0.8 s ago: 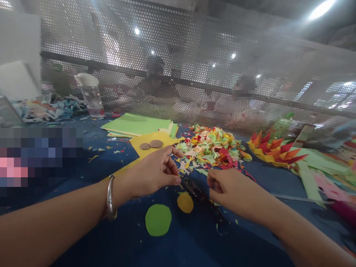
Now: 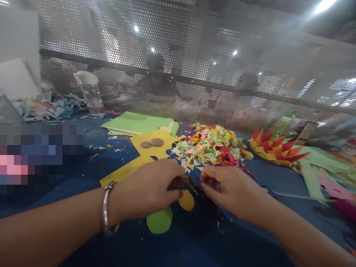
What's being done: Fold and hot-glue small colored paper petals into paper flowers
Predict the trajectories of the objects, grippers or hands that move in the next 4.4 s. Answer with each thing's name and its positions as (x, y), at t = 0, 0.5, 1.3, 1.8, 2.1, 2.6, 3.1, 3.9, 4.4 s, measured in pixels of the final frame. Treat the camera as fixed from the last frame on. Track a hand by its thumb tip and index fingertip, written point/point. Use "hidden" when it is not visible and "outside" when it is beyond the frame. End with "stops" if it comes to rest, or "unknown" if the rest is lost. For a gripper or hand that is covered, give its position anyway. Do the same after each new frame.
green paper circle: (160, 218) (161, 217) (189, 171) (190, 171) (191, 170) (191, 170) (191, 171) (195, 175) (193, 168)
left hand: (178, 194)/(180, 189) (166, 213)/(167, 208) (196, 172)/(190, 170) (200, 179)/(194, 172) (197, 175)/(191, 173) (196, 175)/(192, 173) (193, 178)/(193, 176) (191, 181)/(197, 177) (194, 172)/(191, 159)
right hand: (206, 186)/(206, 191) (203, 186)/(204, 192) (200, 181)/(197, 185) (202, 175)/(204, 181) (201, 175)/(203, 181) (201, 175)/(204, 181) (199, 176)/(201, 180) (203, 182)/(209, 191) (204, 177)/(207, 184)

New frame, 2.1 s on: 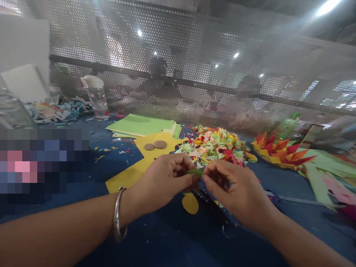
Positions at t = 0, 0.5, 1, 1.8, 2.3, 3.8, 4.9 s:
green paper circle: (195, 173) (196, 173) (196, 174) (200, 177) (197, 171) (194, 184) (197, 179)
left hand: (202, 178)/(196, 175) (201, 178)/(197, 176) (197, 181)/(198, 179) (196, 184)/(202, 180) (199, 175)/(196, 162) (199, 181)/(197, 183) (198, 179)/(205, 189)
right hand: (206, 178)/(208, 184) (205, 178)/(208, 184) (203, 179)/(206, 183) (207, 185)/(214, 194) (209, 180)/(212, 187) (207, 180)/(208, 185) (205, 178)/(203, 181)

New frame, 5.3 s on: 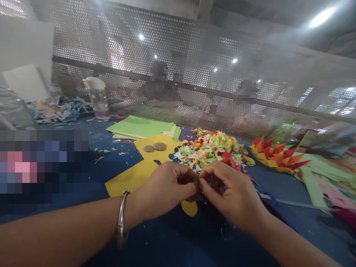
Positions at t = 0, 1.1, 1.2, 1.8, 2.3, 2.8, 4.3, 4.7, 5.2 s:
yellow paper circle: (190, 206) (190, 206) (190, 206) (190, 206) (190, 206) (190, 206) (187, 205) (187, 203) (188, 199)
left hand: (197, 190)/(202, 193) (197, 187)/(192, 192) (196, 188)/(191, 193) (199, 192)/(196, 197) (202, 192)/(193, 199) (196, 182)/(188, 189) (182, 173)/(169, 179) (184, 180)/(181, 185) (183, 185)/(185, 189)
right hand: (204, 181)/(203, 184) (199, 183)/(201, 183) (196, 183)/(198, 182) (201, 181)/(204, 186) (201, 181)/(205, 187) (203, 179)/(206, 184) (191, 214)/(195, 211) (193, 212)/(194, 211) (196, 209)/(196, 213)

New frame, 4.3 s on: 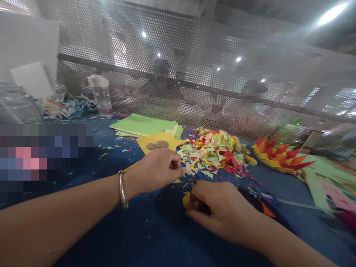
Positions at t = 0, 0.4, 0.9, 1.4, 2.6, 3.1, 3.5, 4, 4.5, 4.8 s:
yellow paper circle: (189, 201) (189, 200) (190, 195) hidden (194, 176) (196, 176) (196, 177) (197, 174) (197, 173) (197, 180)
left hand: (184, 170)/(172, 176) (187, 177)/(183, 182) (185, 182)/(187, 185) (204, 179)/(201, 190) (198, 176)/(198, 174) (202, 183)/(200, 179) (199, 181)/(199, 180) (194, 178)/(198, 178) (194, 177)/(198, 175) (193, 185)/(201, 173)
right hand: (192, 210)/(196, 208) (195, 209)/(195, 208) (197, 205)/(198, 209) (204, 185)/(206, 193) (202, 181)/(200, 186) (203, 177)/(205, 183) (202, 177)/(205, 183) (203, 178)/(203, 183) (203, 181)/(204, 185) (203, 184)/(210, 191)

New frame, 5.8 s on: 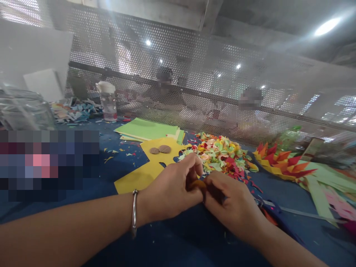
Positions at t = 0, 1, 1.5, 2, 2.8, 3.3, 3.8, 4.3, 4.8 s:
yellow paper circle: (199, 184) (201, 185) (200, 178) (196, 176) (197, 182) (199, 178) (197, 179) (201, 177) (202, 177)
left hand: (196, 190)/(199, 178) (202, 189)/(203, 187) (202, 183)/(198, 181) (201, 174)/(196, 171) (201, 174)/(193, 172) (204, 177)/(203, 180) (201, 171)/(201, 180) (204, 175)/(206, 182) (204, 176)/(207, 184)
right hand: (207, 191)/(212, 199) (210, 193)/(216, 201) (212, 185)/(212, 191) (204, 188)/(199, 186) (203, 190)/(199, 187) (207, 183)/(205, 185) (204, 186)/(203, 185) (205, 183)/(204, 188) (205, 182)/(206, 188)

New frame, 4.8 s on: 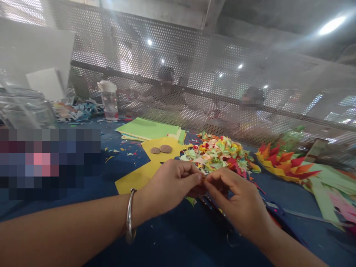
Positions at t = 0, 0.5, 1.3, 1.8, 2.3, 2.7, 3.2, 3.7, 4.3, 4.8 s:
yellow paper circle: (203, 178) (204, 180) (205, 181) (203, 181) (201, 181) (201, 181) (206, 181) (204, 181) (196, 212) (196, 212)
left hand: (206, 177)/(209, 185) (207, 179)/(207, 189) (207, 183)/(207, 193) (211, 190)/(209, 189) (207, 187)/(203, 192) (204, 187)/(204, 193) (205, 182)/(203, 193) (205, 176)/(200, 191) (182, 170)/(180, 175) (174, 186)/(168, 184)
right hand: (206, 183)/(207, 189) (206, 183)/(207, 190) (208, 186)/(208, 184) (209, 183)/(210, 188) (207, 183)/(209, 187) (206, 182)/(207, 186) (208, 181)/(209, 188) (208, 180)/(210, 188) (202, 206)/(204, 215) (203, 207)/(203, 215)

